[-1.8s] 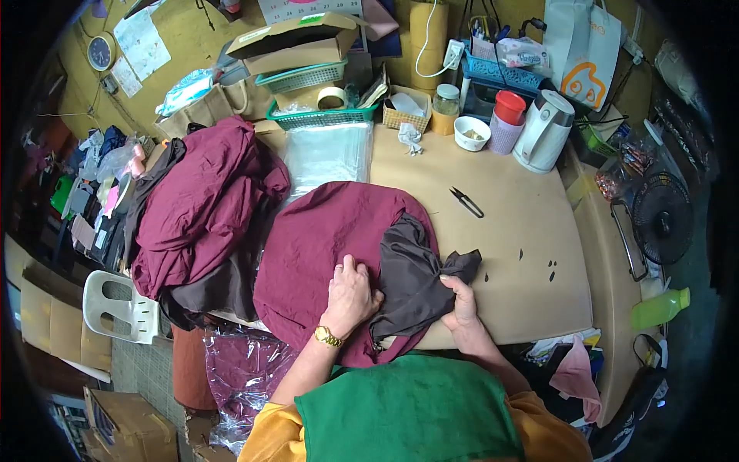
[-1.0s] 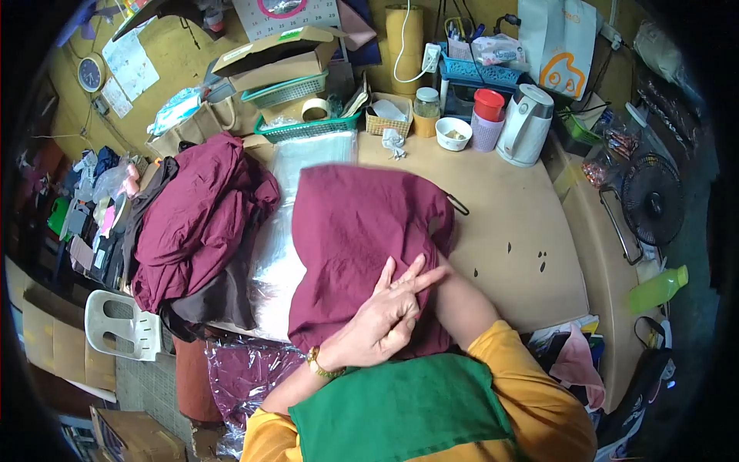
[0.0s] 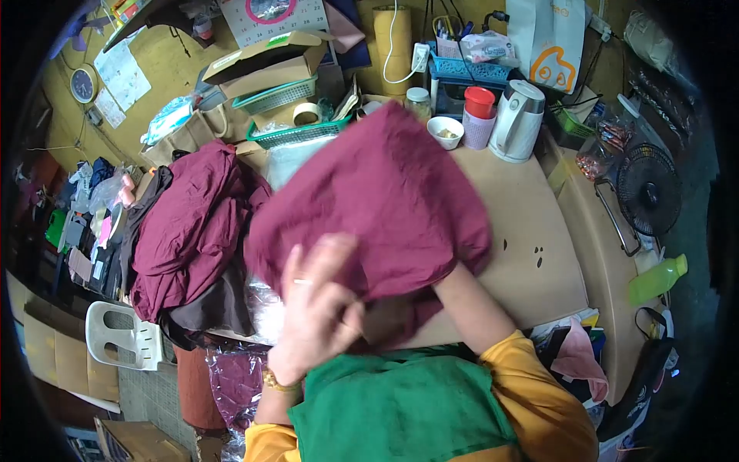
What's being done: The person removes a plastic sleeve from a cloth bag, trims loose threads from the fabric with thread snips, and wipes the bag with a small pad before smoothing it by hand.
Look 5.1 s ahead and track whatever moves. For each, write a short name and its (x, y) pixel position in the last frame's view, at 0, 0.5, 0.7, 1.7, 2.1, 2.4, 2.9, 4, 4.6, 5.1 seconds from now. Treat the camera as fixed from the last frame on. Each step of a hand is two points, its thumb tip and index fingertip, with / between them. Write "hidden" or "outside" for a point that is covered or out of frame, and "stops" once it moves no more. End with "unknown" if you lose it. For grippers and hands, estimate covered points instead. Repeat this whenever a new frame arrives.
maroon cloth shoulder bag: (375, 208) (357, 221) (349, 229) (366, 245) (369, 243) (375, 245) (376, 239) (379, 228) (377, 227) (363, 239)
left hand: (351, 304)/(345, 300) (343, 273)/(333, 256) (326, 263)/(310, 243) (369, 294)/(374, 274) (384, 279)/(389, 261) (393, 300)/(393, 289) (285, 200)/(284, 212) (342, 315)/(315, 272) (345, 319)/(304, 267) (303, 321)/(269, 269)
right hand: (371, 223)/(367, 200) (382, 242)/(381, 219) (379, 238)/(388, 201) (382, 330)/(379, 312) (380, 330)/(371, 308) (409, 342)/(393, 323) (428, 171)/(431, 177) (349, 319)/(349, 304) (357, 311)/(361, 315) (464, 235)/(463, 236)

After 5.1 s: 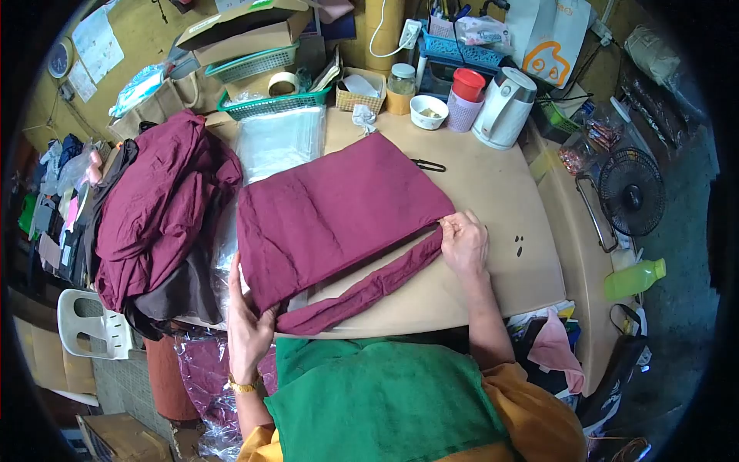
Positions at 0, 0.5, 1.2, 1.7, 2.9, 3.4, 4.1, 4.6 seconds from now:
maroon cloth shoulder bag: (341, 219) (317, 196) (319, 194) (316, 199) (322, 200) (316, 206) (327, 202) (336, 201)
left hand: (274, 310)/(236, 253) (404, 260)/(395, 254) (370, 234)/(361, 241) (375, 249)/(364, 241) (347, 283)/(331, 284) (374, 247)/(353, 256) (346, 276)/(332, 287) (350, 269)/(342, 265)
right hand: (447, 220)/(446, 220) (406, 230)/(413, 241) (405, 246)/(398, 244) (387, 253)/(380, 239) (400, 222)/(392, 220) (389, 223)/(386, 247) (395, 219)/(397, 210) (400, 219)/(403, 204)

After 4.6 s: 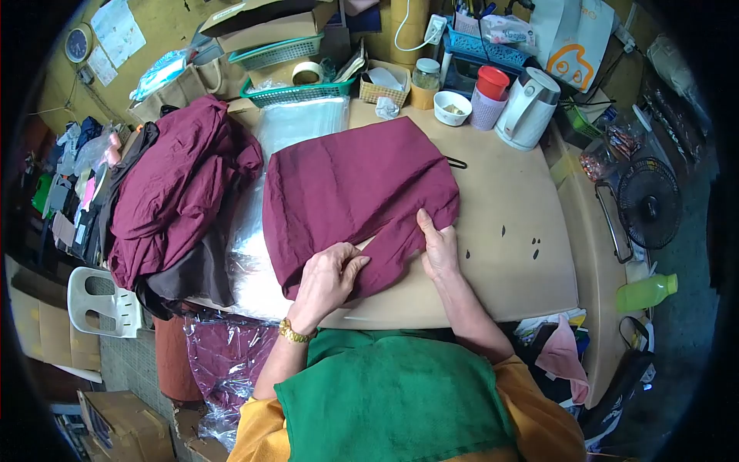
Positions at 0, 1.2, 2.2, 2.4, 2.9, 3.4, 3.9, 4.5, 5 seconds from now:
maroon cloth shoulder bag: (356, 191) (355, 182) (364, 181) (361, 181) (372, 238) (374, 243) (370, 68) (369, 222) (365, 239)
left hand: (366, 259)/(358, 254) (282, 233)/(309, 211) (336, 247)/(355, 235) (325, 252)/(349, 242) (262, 227)/(256, 206) (280, 201)/(276, 217) (219, 150)/(216, 143) (291, 267)/(294, 255) (295, 298)/(293, 279)
right hand: (419, 212)/(423, 197) (415, 247)/(423, 252) (344, 226)/(361, 233) (351, 232)/(369, 228) (457, 176)/(456, 164) (435, 173)/(435, 175) (543, 118)/(543, 114) (465, 245)/(468, 228) (461, 269)/(464, 266)

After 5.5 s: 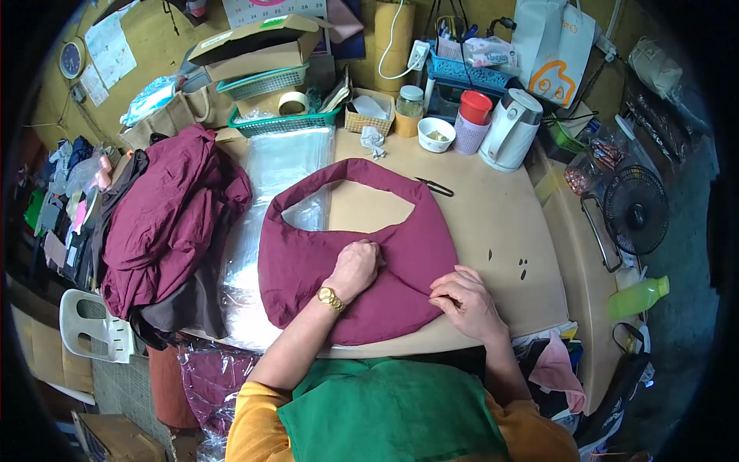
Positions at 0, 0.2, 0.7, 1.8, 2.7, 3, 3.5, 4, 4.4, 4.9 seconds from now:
maroon cloth shoulder bag: (358, 277) (358, 278) (356, 277) (352, 269) (347, 274) (352, 272) (342, 276) (368, 271) (379, 274) (375, 265)
left hand: (382, 263)/(371, 258) (333, 265)/(329, 265) (287, 345)/(269, 307) (255, 296)/(246, 289) (246, 300)/(236, 293) (251, 301)/(242, 295) (416, 284)/(411, 263) (355, 296)/(338, 275) (300, 284)/(289, 280) (330, 323)/(330, 329)
right hand: (434, 300)/(437, 298) (456, 288)/(460, 286) (449, 309)/(449, 289) (435, 296)/(437, 288) (433, 291)/(438, 290) (437, 266)/(442, 271) (441, 250)/(430, 259) (459, 259)/(460, 257) (311, 290)/(315, 280) (308, 249)/(321, 251)

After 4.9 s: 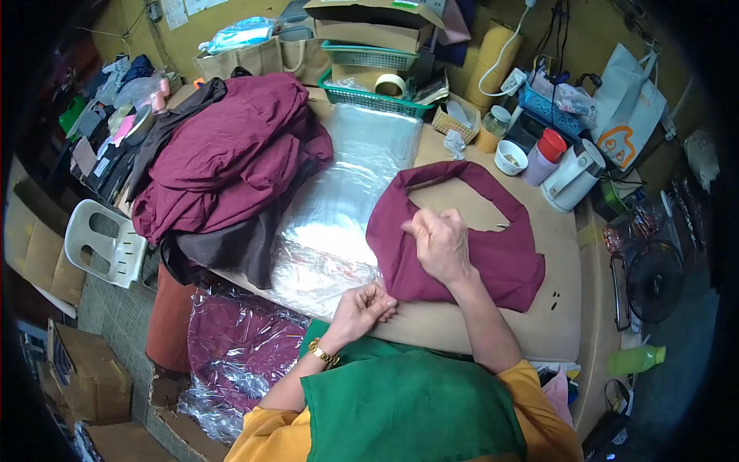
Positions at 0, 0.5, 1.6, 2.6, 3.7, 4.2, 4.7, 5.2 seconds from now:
maroon cloth shoulder bag: (456, 256) (425, 263) (419, 265) (417, 259) (429, 249) (425, 246) (422, 255) (422, 274)
left hand: (392, 301)/(390, 307) (352, 248)/(347, 254) (368, 308)/(305, 268) (341, 293)/(345, 288) (340, 266)/(341, 246) (337, 260)/(338, 249) (322, 260)/(330, 262) (421, 296)/(426, 258)
right hand: (405, 223)/(416, 228) (447, 284)/(450, 257) (499, 291)/(512, 283) (502, 297)/(503, 297) (488, 288)/(507, 257) (501, 285)/(518, 264) (505, 294)/(500, 278) (509, 319)/(504, 314)

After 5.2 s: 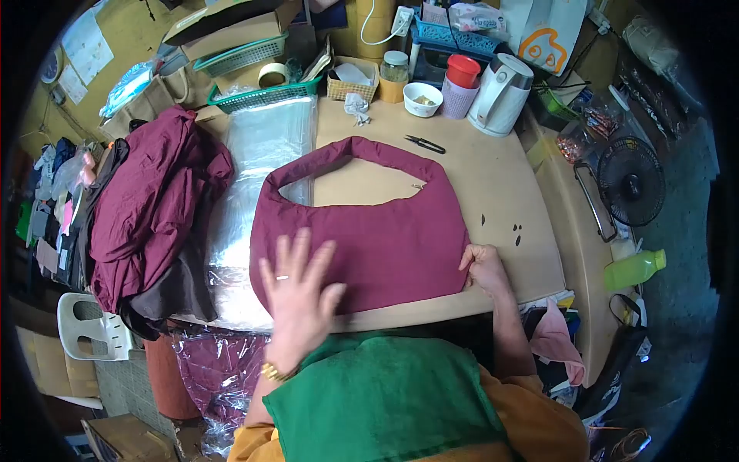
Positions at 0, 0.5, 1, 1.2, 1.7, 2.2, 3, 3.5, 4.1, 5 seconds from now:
maroon cloth shoulder bag: (360, 252) (365, 247) (365, 241) (368, 239) (359, 246) (354, 250) (349, 254) stops
small crumpled white wiping cloth: (357, 109) (357, 109) (357, 109) (357, 109) (357, 109) (357, 109) (357, 109) (357, 113) (354, 112) (372, 99)
left hand: (337, 286)/(327, 246) (352, 271)/(339, 240) (350, 297)/(373, 260) (329, 286)/(352, 256) (328, 300)/(312, 266) (262, 163)/(292, 175) (372, 257)/(361, 220) (371, 255)/(361, 218) (384, 279)/(370, 239) (383, 266)/(373, 230)
right hand: (469, 270)/(460, 268) (377, 289)/(381, 247) (452, 260)/(449, 257) (457, 261)/(452, 259) (386, 274)/(393, 233) (421, 147)/(384, 165) (351, 155)/(354, 149) (357, 105)/(365, 106) (359, 101)/(361, 102) (375, 88)/(379, 91)

